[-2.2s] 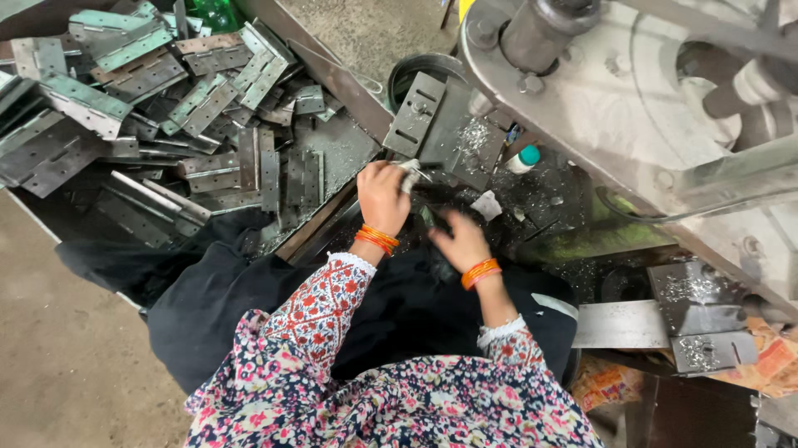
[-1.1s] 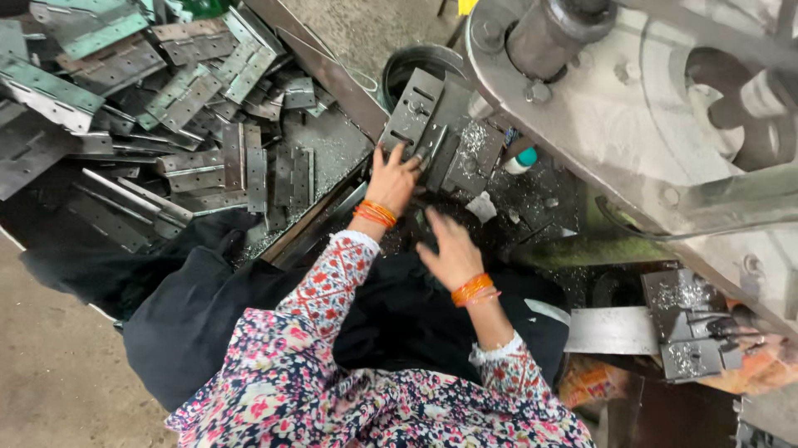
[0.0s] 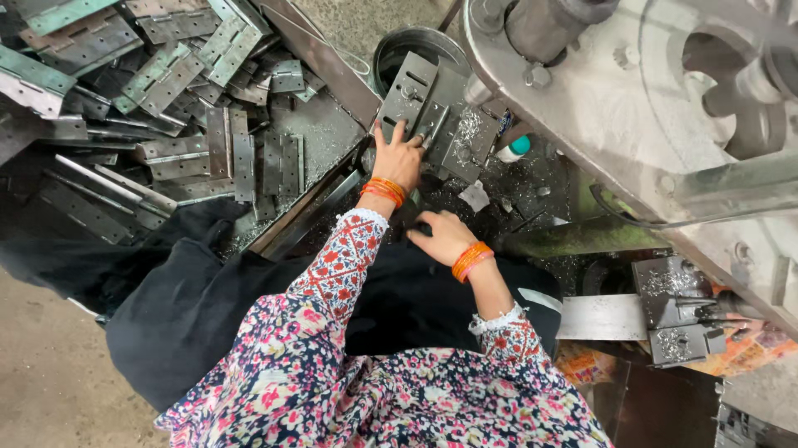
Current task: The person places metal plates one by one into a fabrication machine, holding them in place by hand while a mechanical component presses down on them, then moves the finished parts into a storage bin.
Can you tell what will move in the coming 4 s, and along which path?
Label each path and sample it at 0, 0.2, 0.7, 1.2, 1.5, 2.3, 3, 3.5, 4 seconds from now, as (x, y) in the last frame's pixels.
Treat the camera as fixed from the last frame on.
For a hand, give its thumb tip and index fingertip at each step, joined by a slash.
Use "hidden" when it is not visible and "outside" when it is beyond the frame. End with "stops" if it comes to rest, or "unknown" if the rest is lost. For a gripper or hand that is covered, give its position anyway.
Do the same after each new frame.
steel hinge: (435, 131) (435, 129) (436, 131) (438, 124) (439, 116) (442, 107) (442, 105) (449, 95) (451, 94)
metal lever with black handle: (414, 205) (415, 222) (417, 206) (419, 214) (413, 228) (413, 226) (414, 226) (419, 204) (415, 222)
left hand: (416, 163)/(422, 150) (419, 163)/(421, 146) (419, 160)/(424, 144) (418, 154)/(420, 142) (420, 144)/(422, 133) (424, 146)/(427, 128) (424, 148)/(428, 133) (425, 140)/(434, 124) (424, 141)/(435, 123)
right hand: (411, 238)/(419, 224) (408, 260)/(417, 245) (415, 238)/(424, 225) (412, 255)/(422, 237) (404, 264)/(412, 249) (402, 265)/(412, 250) (403, 267)/(413, 250) (411, 245)/(424, 225) (407, 269)/(410, 254)

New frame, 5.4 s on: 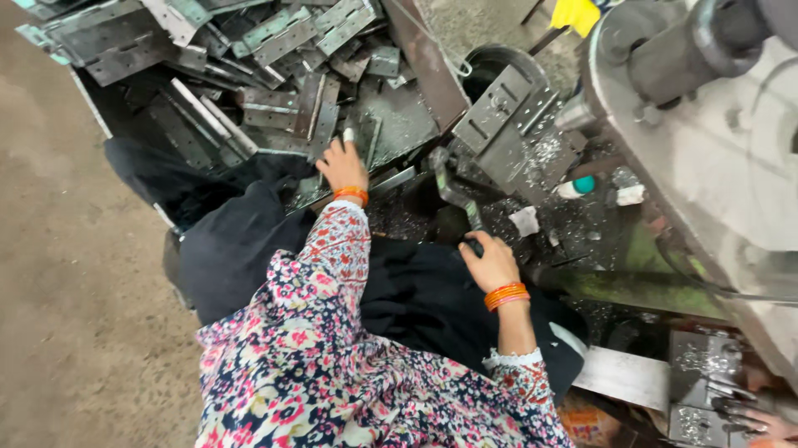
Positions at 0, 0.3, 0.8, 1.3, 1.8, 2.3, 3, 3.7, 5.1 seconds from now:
steel hinge: (359, 141) (361, 135) (461, 114) (516, 156) (505, 151) (508, 151) (515, 143) (517, 144) (525, 125)
metal lever with black handle: (464, 203) (469, 201) (475, 205) (470, 211) (482, 213) (465, 233) (467, 231) (467, 232) (468, 217)
left hand: (355, 161)/(347, 142) (357, 153)/(334, 129) (427, 142)/(441, 112) (505, 211)/(524, 195) (475, 182)/(480, 171) (482, 176)/(486, 168) (485, 175)/(490, 165) (487, 177)/(492, 167) (501, 152)/(501, 147)
right hand: (462, 246)/(469, 235) (461, 247)/(470, 234) (459, 250)/(470, 237) (456, 253)/(469, 239) (463, 243)/(473, 234) (443, 273)/(455, 258) (441, 274)/(455, 256) (443, 268)/(458, 253) (454, 253)/(468, 243)

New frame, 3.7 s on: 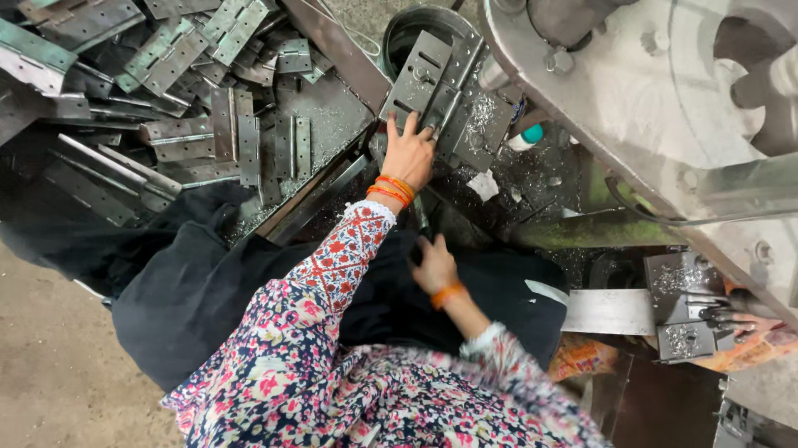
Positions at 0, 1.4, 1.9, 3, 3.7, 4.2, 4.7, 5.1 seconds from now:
steel hinge: (446, 116) (451, 94) (453, 92) (464, 82) (442, 116) (437, 142) (455, 153) (448, 130)
metal lever with black handle: (421, 215) (416, 202) (414, 215) (413, 220) (422, 200) (422, 199) (429, 200) (429, 200)
left hand: (425, 156)/(428, 144) (435, 127)/(434, 121) (432, 134)/(437, 117) (442, 113)/(445, 93) (415, 162)/(421, 138) (411, 173)/(419, 154) (414, 146)/(415, 136) (422, 153)/(420, 113)
right hand: (407, 257)/(419, 238) (412, 240)/(424, 226) (404, 264)/(413, 246) (400, 268)/(407, 259) (413, 234)/(419, 226) (413, 231)/(424, 205) (474, 169)/(480, 160) (445, 174)/(444, 151)

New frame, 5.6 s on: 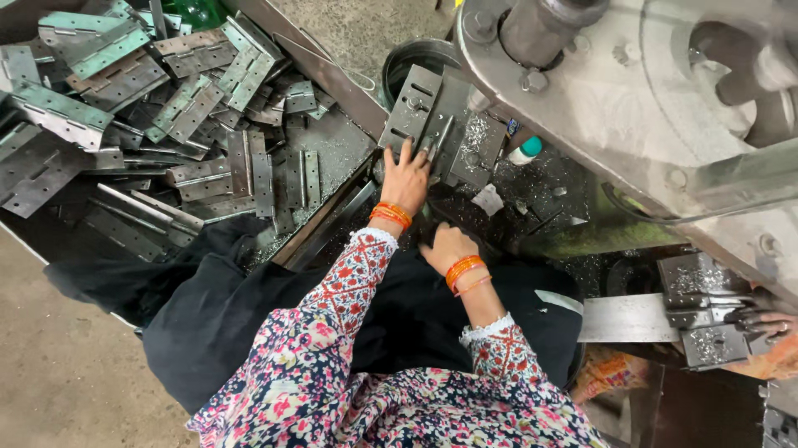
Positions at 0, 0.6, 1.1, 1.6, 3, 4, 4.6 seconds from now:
steel hinge: (440, 144) (442, 137) (445, 124) (445, 115) (448, 102) (453, 93) (453, 93)
metal lever with black handle: (426, 214) (426, 215) (424, 227) (427, 207) (422, 216) (403, 203) (404, 202)
left hand: (424, 174)/(426, 162) (423, 167)/(423, 155) (430, 154)/(429, 138) (428, 158)/(431, 140) (433, 141)/(429, 128) (285, 190)/(254, 176) (280, 199)/(257, 172)
right hand: (420, 246)/(443, 235) (427, 249)/(445, 232) (417, 264)/(438, 236) (425, 241)/(442, 218) (417, 253)/(432, 220) (417, 241)/(427, 214) (417, 244)/(425, 218)

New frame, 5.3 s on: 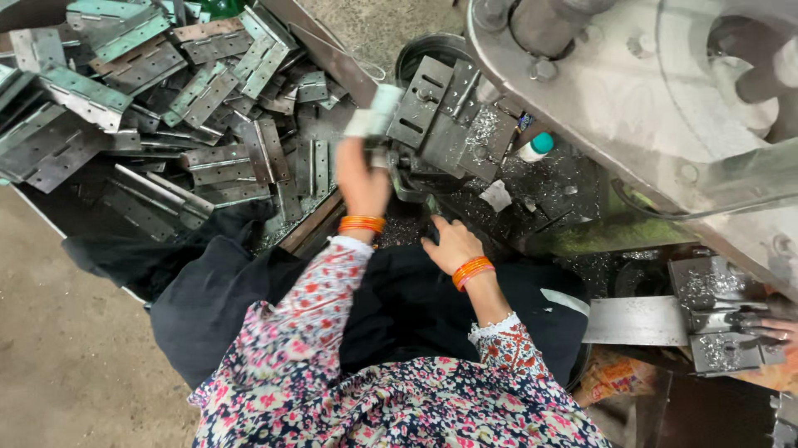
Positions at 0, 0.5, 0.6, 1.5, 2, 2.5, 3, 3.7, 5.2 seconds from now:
steel hinge: (380, 115) (457, 140) (455, 141) (451, 136) (450, 136) (447, 133) (446, 127) (448, 120) (459, 98)
metal lever with black handle: (424, 199) (424, 207) (424, 207) (429, 216) (432, 200) (428, 222) (424, 224) (422, 230) (427, 222)
left hand: (377, 153)/(369, 133) (451, 198)/(455, 166) (446, 201)/(455, 170) (427, 164)/(435, 156) (426, 164)/(431, 155) (430, 164)/(433, 153) (429, 161)/(432, 152) (430, 154)/(433, 145) (447, 126)/(447, 119)
right hand: (423, 241)/(435, 215) (424, 246)/(438, 233) (424, 248)/(438, 234) (423, 267)/(429, 243) (427, 236)/(438, 220) (422, 268)/(429, 244) (417, 272)/(421, 252) (415, 276)/(420, 261) (418, 265)/(427, 250)

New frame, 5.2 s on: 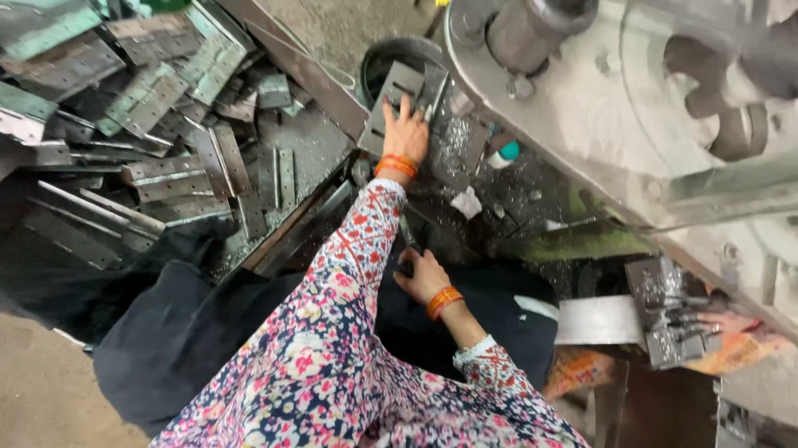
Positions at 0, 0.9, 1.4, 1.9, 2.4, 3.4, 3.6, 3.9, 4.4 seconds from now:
steel hinge: (433, 100) (428, 96) (419, 157) (433, 172) (426, 146) (422, 132) (421, 131) stops
metal lever with black handle: (405, 229) (403, 221) (407, 218) (414, 217) (414, 217) (407, 204) (406, 214) (403, 226) (400, 239)
left hand: (420, 126)/(419, 118) (418, 133)/(416, 125) (396, 187)/(396, 172) (397, 166)/(392, 159) (402, 164)/(396, 130) (403, 165)/(406, 154) (401, 164)/(407, 146) (402, 164)/(405, 146) (406, 152)/(406, 140)
right hand: (396, 271)/(404, 255) (398, 267)/(407, 244) (399, 254)/(406, 237) (455, 183)/(470, 160) (425, 192)/(421, 175) (405, 238)/(415, 213) (403, 255)/(411, 231) (397, 270)/(403, 249) (391, 279)/(397, 267)

